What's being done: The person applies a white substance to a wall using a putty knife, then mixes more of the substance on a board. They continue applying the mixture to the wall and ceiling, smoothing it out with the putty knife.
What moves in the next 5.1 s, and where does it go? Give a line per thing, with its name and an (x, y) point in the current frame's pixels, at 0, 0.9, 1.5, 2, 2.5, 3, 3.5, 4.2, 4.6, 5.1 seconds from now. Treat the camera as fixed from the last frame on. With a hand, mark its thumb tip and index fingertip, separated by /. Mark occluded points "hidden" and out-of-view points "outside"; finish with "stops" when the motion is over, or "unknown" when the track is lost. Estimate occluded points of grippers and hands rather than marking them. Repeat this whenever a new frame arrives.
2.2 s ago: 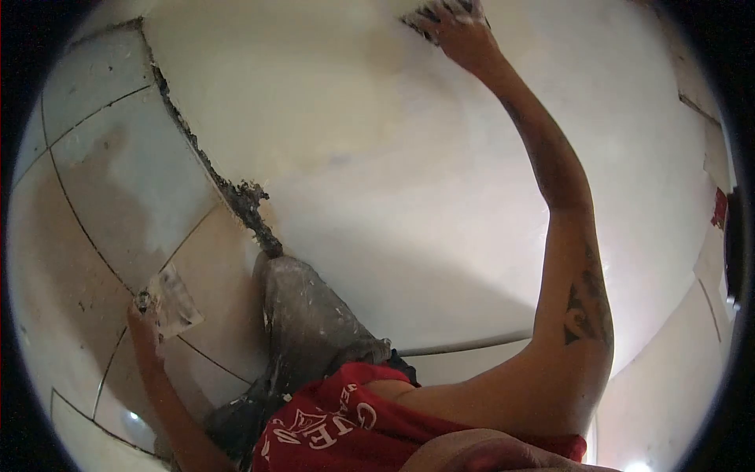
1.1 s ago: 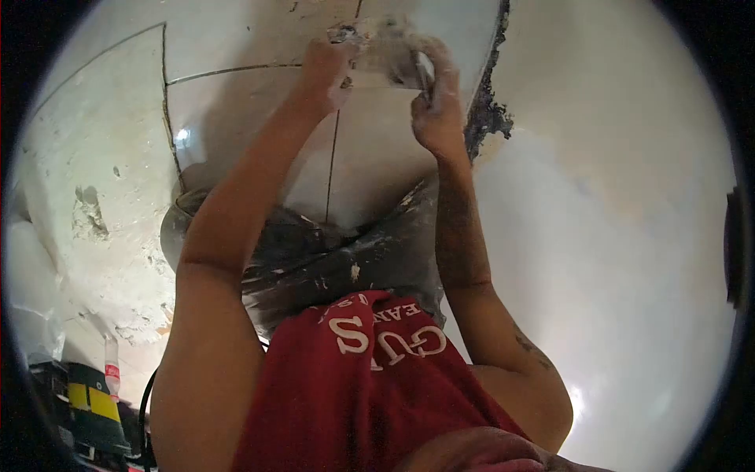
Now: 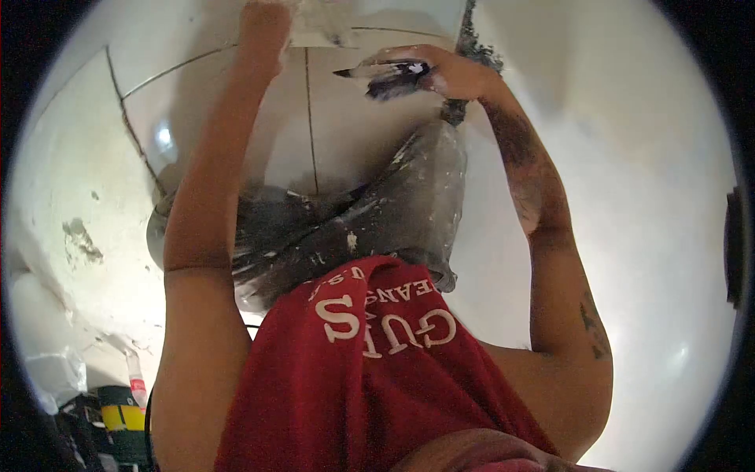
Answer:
plaster-covered metal putty knife: (316, 21) (302, 45) (308, 43) (307, 51) (327, 52) (312, 44) (308, 54) (364, 48) (494, 70) (488, 82)
dark blue flat scraper: (383, 78) hidden hidden hidden (661, 249) (688, 195) (704, 132) (629, 241) (552, 115) (639, 147)
left hand: (292, 33)/(291, 18) (282, 29)/(276, 25) (288, 27)/(286, 30) (287, 34)/(283, 32) (317, 26)/(304, 23) (296, 27)/(297, 19) (286, 39)/(286, 36) (343, 42)/(346, 29) (480, 70)/(476, 50) (474, 88)/(469, 73)

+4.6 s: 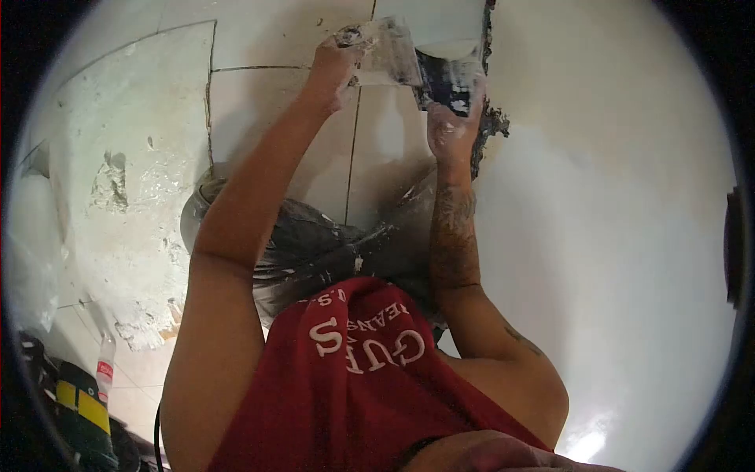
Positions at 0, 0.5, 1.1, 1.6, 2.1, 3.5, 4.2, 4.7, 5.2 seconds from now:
plaster-covered metal putty knife: (380, 51) (423, 93) (390, 87) (417, 82) (411, 88) (402, 93) (405, 92) (508, 86) (487, 104)
dark blue flat scraper: (448, 78) (598, 126) hidden hidden hidden hidden (694, 255) (561, 136) (637, 151)
left hand: (364, 51)/(363, 40) (405, 95)/(403, 86) (375, 74)/(366, 69) (396, 64)/(405, 65) (402, 69)/(394, 73) (394, 79)/(387, 73) (389, 85)/(386, 82) (501, 76)/(486, 72) (482, 87)/(471, 85)
right hand: (433, 98)/(468, 69) (592, 137)/(587, 112) unknown

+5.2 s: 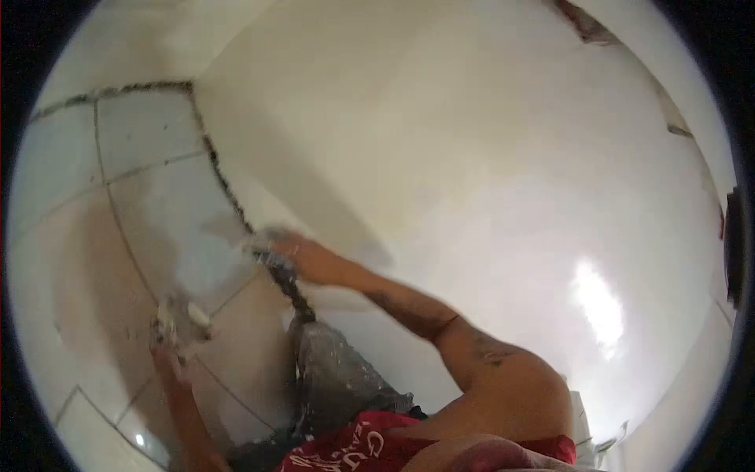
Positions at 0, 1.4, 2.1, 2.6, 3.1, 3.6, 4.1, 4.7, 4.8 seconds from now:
plaster-covered metal putty knife: (182, 326) (201, 332) (206, 334) (203, 327) (200, 330) (203, 339) (204, 344) (338, 366) (337, 367)
dark blue flat scraper: (271, 249) (496, 150) (374, 141) (365, 13) (404, 19) (477, 130) (477, 295) (329, 312) (332, 319)
left hand: (167, 327)/(166, 320) (186, 333)/(174, 333) (196, 331)/(182, 329) (188, 325)/(179, 321) (186, 326)/(177, 321) (187, 341)/(176, 336) (192, 352)/(179, 346) (338, 371)/(332, 361) (339, 373)/(329, 365)
right hand: (294, 253)/(255, 243) (495, 164)/(478, 148) (380, 158)/(360, 139) (357, 14)/(363, 4) (405, 28)/(388, 17) (480, 141)/(461, 125) (467, 299)/(470, 282) (334, 326)/(331, 320) (335, 332)/(333, 326)

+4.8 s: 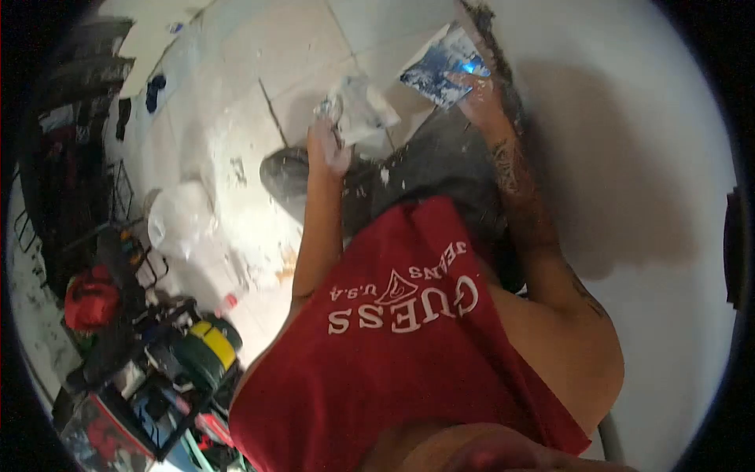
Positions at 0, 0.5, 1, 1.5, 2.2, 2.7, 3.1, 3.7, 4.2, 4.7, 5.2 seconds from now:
plaster-covered metal putty knife: (359, 110) (337, 85) (305, 64) (311, 56) (335, 64) (355, 80) (357, 81) (349, 75) (345, 72) (358, 83) (352, 80)
dark blue flat scraper: (446, 67) (372, 60) (353, 78) (357, 94) hidden hidden hidden hidden hidden hidden hidden
left hand: (341, 113)/(341, 98) (317, 96)/(317, 91) (311, 68)/(309, 70) (322, 58)/(321, 58) (323, 58)/(332, 57) (341, 70)/(352, 66) (347, 71)/(356, 68) (342, 65)/(353, 62) (335, 64)/(348, 59) (343, 78)/(353, 74) (342, 72)/(352, 66)
right hand: (449, 93)/(444, 79) (404, 76)/(371, 51) (352, 89)/(330, 68) (368, 96)/(347, 70) unknown

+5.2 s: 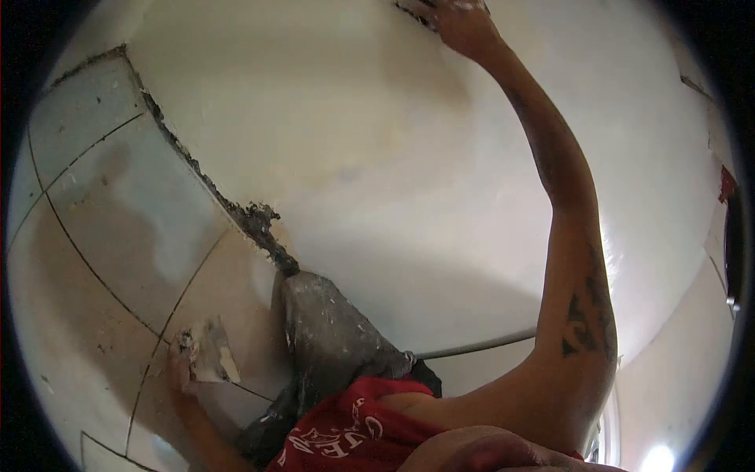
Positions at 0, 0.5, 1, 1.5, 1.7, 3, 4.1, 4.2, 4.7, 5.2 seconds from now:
plaster-covered metal putty knife: (208, 350) (217, 357) (211, 349) (197, 342) (196, 339) (206, 341) (192, 335) (187, 331) (194, 331) (187, 308)
dark blue flat scraper: (432, 11) (503, 105) (516, 77) (390, 1) (431, 23) (446, 27) (379, 11) (373, 10) (479, 120) (330, 235)
left hand: (193, 349)/(182, 332) (199, 355)/(194, 342) (190, 349)/(188, 340) (177, 349)/(168, 335) (171, 352)/(163, 340) (185, 345)/(180, 337) (174, 345)/(169, 332) (169, 344)/(164, 331) (177, 342)/(170, 326) (183, 330)/(178, 317)
right hand: (420, 13)/outside (488, 123)/(474, 103) (505, 90)/(492, 68) outside (417, 31)/(403, 19) (449, 22)/(438, 7) outside (377, 3)/outside (472, 133)/(458, 117) (348, 247)/(345, 215)

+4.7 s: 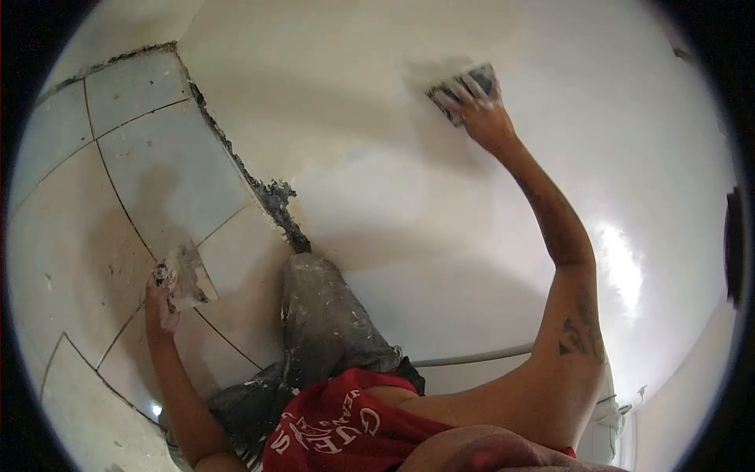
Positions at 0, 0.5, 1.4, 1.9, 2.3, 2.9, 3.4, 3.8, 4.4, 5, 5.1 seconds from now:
plaster-covered metal putty knife: (185, 277) (180, 248) (163, 254) (191, 266) (186, 263) (68, 297) (97, 226) (76, 380) (82, 366) (78, 369) (63, 376)
dark blue flat scraper: (464, 93) (310, 193) (126, 291) outside outside (81, 215) (216, 225) (128, 310) (120, 327) (99, 346) (65, 344)
left hand: (166, 280)/(166, 268) (171, 265)/(171, 255) (148, 256)/(152, 251) (133, 273)/(136, 268) (139, 282)/(141, 277) (73, 326)/(72, 316) (98, 266)/(92, 272) (58, 389)/(63, 388) (70, 371)/(70, 381) (65, 369)/(65, 373) (54, 376)/(52, 371)
right hand: (459, 108)/(441, 91) (324, 204)/(326, 176) (158, 314)/(132, 300) outside outside (109, 252)/(87, 197) (223, 215)/(212, 198) (133, 303)/(113, 298) (113, 327)/(108, 311) (90, 348)/(77, 327) (77, 345)/(59, 328)

